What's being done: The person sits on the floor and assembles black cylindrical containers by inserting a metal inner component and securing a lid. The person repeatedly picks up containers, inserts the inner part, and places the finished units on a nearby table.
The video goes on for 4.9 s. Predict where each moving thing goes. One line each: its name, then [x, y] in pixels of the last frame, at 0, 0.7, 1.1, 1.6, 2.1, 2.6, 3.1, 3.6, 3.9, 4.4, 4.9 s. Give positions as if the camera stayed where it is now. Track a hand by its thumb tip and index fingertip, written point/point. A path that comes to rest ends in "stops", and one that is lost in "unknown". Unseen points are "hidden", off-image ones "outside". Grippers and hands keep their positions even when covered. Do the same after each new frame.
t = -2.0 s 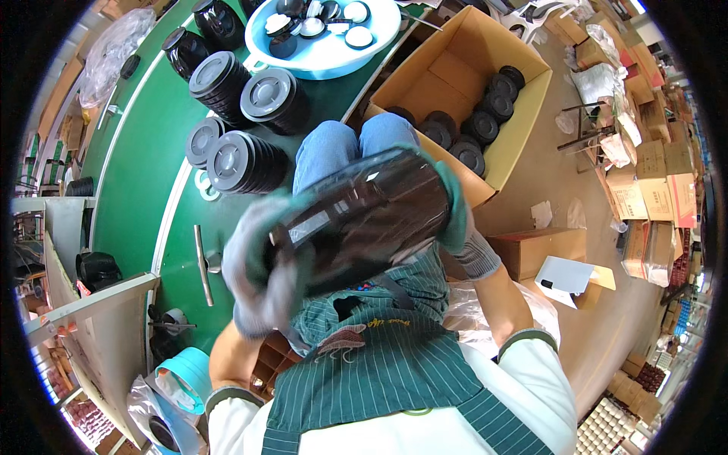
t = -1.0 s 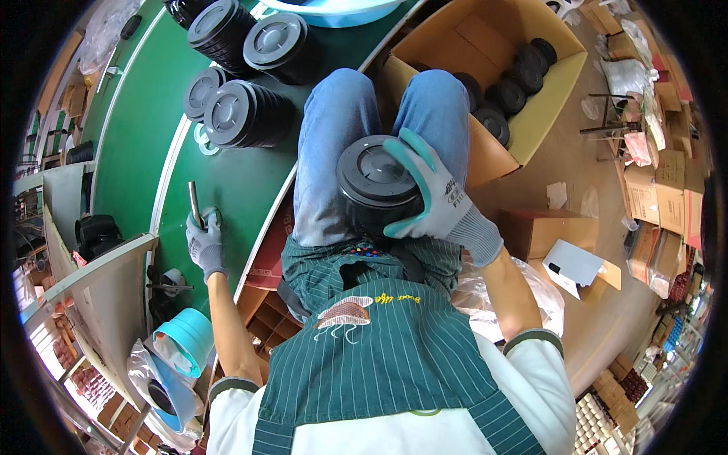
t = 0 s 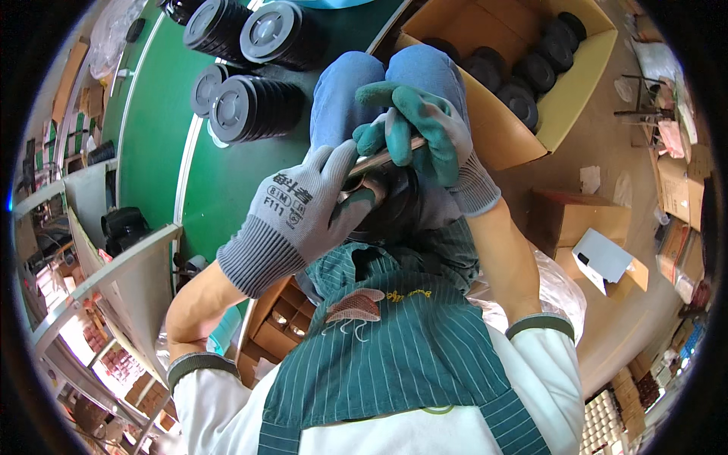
metal T-handle wrench: [375, 165] [331, 161] [365, 163] [338, 136] [347, 204] [380, 173] [391, 177] [371, 182] [329, 183] [372, 179] [357, 177]
left hand: [355, 198]/[351, 150] [374, 97]/[388, 82] [459, 92]/[475, 115] [407, 178]/[371, 150] [397, 173]/[331, 139] [393, 184]/[344, 135] [401, 195]/[390, 144] [388, 201]/[399, 152] [386, 184]/[366, 143] [407, 173]/[397, 154] [409, 149]/[410, 131]
right hand: [404, 135]/[385, 103] [440, 248]/[425, 226] [380, 296]/[387, 275] [326, 313]/[318, 285] [469, 154]/[410, 127] [378, 72]/[402, 103] [455, 101]/[467, 141] [467, 177]/[457, 216] [445, 198]/[450, 206] [415, 284]/[443, 259] [384, 303]/[395, 281]

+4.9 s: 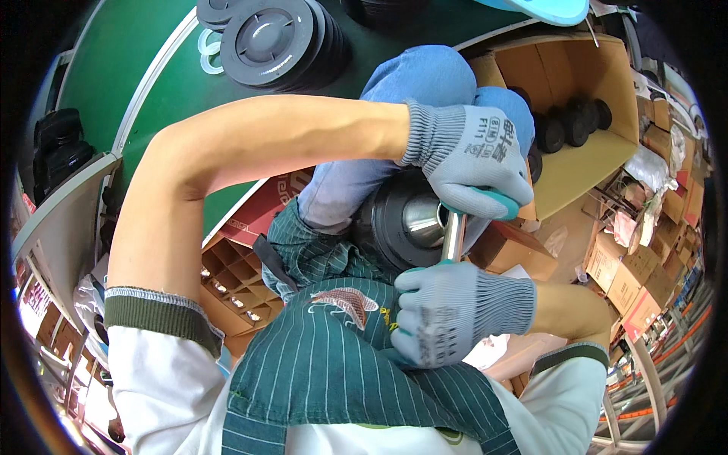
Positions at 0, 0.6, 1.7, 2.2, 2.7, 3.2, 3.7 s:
metal T-handle wrench: [448, 230] [460, 202] [446, 200] [454, 208] [407, 216] [384, 210] [387, 167]
left hand: [499, 220]/[494, 191] [490, 172]/[496, 144] [474, 174]/[465, 150] [471, 152]/[469, 75] [455, 237]/[433, 129] [433, 251]/[389, 169] [412, 223]/[372, 161]
right hand: [406, 343]/[426, 328] [458, 302]/[495, 208] [523, 274]/[516, 219] [527, 238]/[496, 124] [393, 101]/[383, 69] [399, 87]/[369, 98] [425, 105]/[392, 105]

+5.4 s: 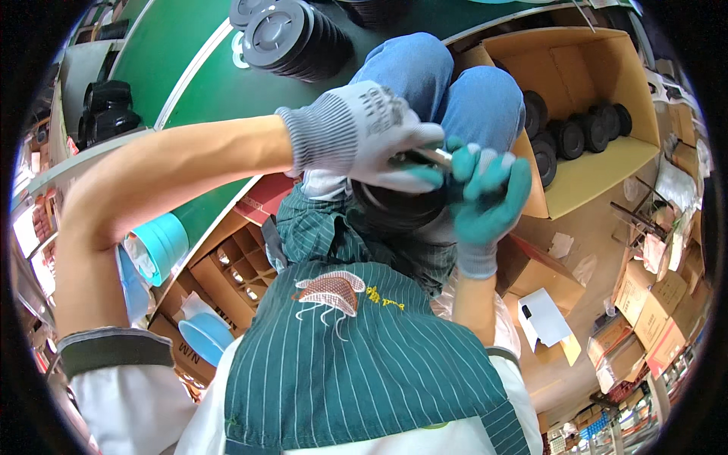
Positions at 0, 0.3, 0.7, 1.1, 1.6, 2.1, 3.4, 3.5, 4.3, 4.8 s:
black plastic jug shell: [396, 222] [396, 222] [396, 222] [396, 222] [396, 222] [396, 222] [396, 222] [396, 222] [394, 238] [432, 226]
round black base lid: [400, 191] [400, 191] [400, 191] [400, 191] [400, 191] [400, 191] [400, 191] [400, 191] [413, 181] hidden
metal T-handle wrench: [430, 157] [275, 80] [219, 126] stops
left hand: [420, 183]/[427, 142] [277, 107]/[273, 63] [235, 137]/[227, 128] [225, 130]/[236, 74] [282, 95]/[269, 62] [276, 94]/[288, 61] [278, 93]/[312, 69] [286, 99]/[320, 63] [369, 204]/[378, 132] [383, 207]/[409, 130]
right hand: [527, 160]/[495, 188] [565, 202]/[542, 145] [517, 203]/[541, 167] [497, 147]/[511, 106] [510, 188]/[520, 132] [488, 201]/[466, 129] [529, 198]/[516, 145] [515, 185]/[493, 128] [389, 221]/[423, 120] [491, 242]/[504, 217]

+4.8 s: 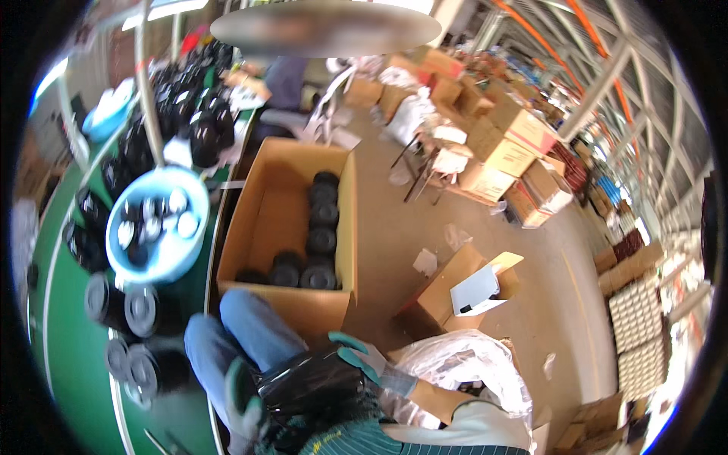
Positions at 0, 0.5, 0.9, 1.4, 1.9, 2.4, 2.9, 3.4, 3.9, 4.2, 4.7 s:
black plastic jug shell: [309, 384] [304, 353] [286, 346] [275, 441] [279, 452] [198, 442] [190, 439] [198, 428] [199, 437] outside outside
round black base lid: hidden hidden hidden hidden [223, 401] [147, 364] [143, 356] stops
silvered glass flask liner: hidden hidden hidden hidden outside [187, 448] [180, 428] [196, 411] [214, 393] [225, 381] [241, 376]
white gasket ring: hidden hidden hidden hidden hidden hidden hidden hidden hidden [216, 376] [246, 356]
left hand: [261, 401]/[236, 362] [273, 375]/[252, 345] [271, 401]/[257, 387] [249, 372]/[250, 356] [217, 408]/[217, 390] [186, 450]/[179, 433] outside/[163, 454] outside/[132, 434] outside unknown
right hand: [340, 352]/[334, 335] [337, 320]/[323, 308] [314, 319]/[299, 294] [319, 451]/outside [234, 414]/[190, 378] [161, 382]/[123, 363] [150, 394]/[143, 374] [226, 416]/[205, 405] [226, 374]/[202, 387] [251, 346]/[227, 358] [264, 343]/[244, 353]

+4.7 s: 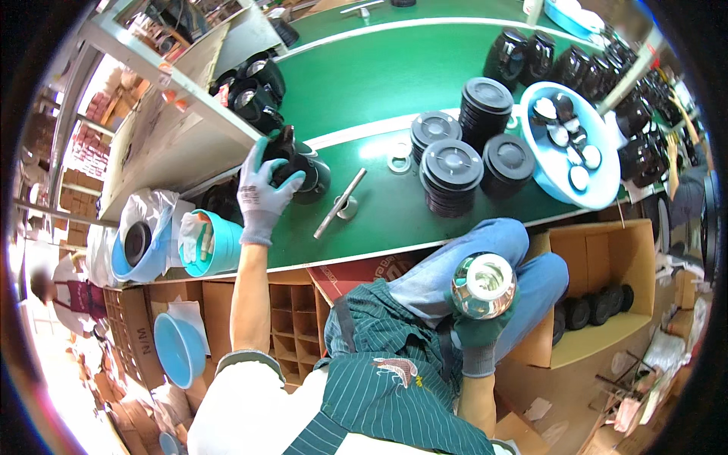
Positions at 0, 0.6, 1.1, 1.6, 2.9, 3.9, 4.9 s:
black plastic jug shell: [298, 168] [295, 180] [295, 180] [295, 180] [295, 180] [295, 180] [256, 167]
silvered glass flask liner: [483, 287] [427, 272] [391, 276] [403, 264] [265, 322] [264, 296] [264, 296]
white gasket ring: [489, 276] [431, 260] [374, 243] hidden hidden [344, 294] [368, 185]
left hand: [300, 177]/[282, 161] [407, 298]/[395, 237] [328, 254]/[332, 236] [331, 279]/[331, 258] [276, 325]/[259, 328] [330, 299]/[317, 271] [281, 186]/[225, 164]
right hand: [510, 295]/[490, 273] [452, 283]/[450, 258] [427, 302]/[438, 273] [438, 278]/[400, 266] [334, 315]/[322, 323] [370, 291]/[369, 272] [428, 193]/[424, 194]

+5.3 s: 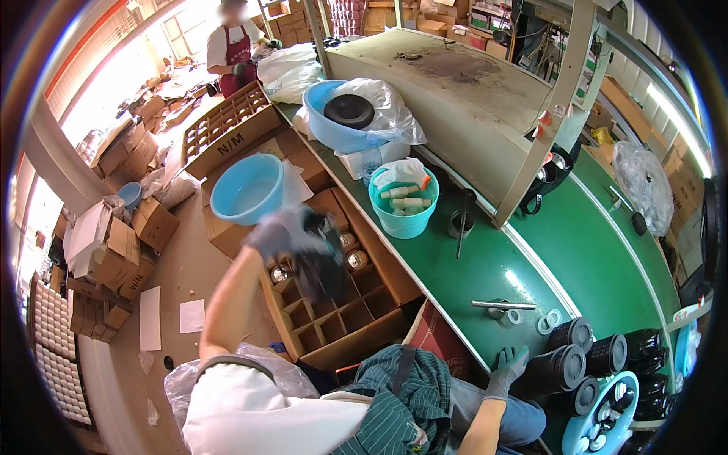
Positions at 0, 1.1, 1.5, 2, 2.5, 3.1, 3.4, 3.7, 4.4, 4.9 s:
round black base lid: [572, 366] [572, 366] [572, 366] [572, 366] [572, 366] [572, 366] [566, 360] [559, 380] [508, 448] [479, 452]
black jug with silver liner: [548, 176] [548, 176] [551, 180] [576, 232] [581, 396] [497, 383] [517, 354] [504, 357] [542, 418] [513, 428]
left hand: [326, 252]/[308, 218] [476, 292]/[487, 281] [541, 203]/[545, 188] [546, 234]/[557, 225] [551, 339]/[568, 312] [466, 384]/[490, 372] [482, 352]/[502, 345] [465, 371]/[491, 367] [527, 372]/[538, 365] [498, 403]/[511, 414]
right hand: [523, 349]/[522, 346] [514, 322]/[506, 322] [520, 356]/[520, 345] [551, 342]/[575, 327] [519, 429]/[544, 425] [528, 426]/[556, 405] [552, 355]/[588, 353] [542, 391]/[582, 367] [537, 436]/[544, 419] [516, 425]/[491, 412]

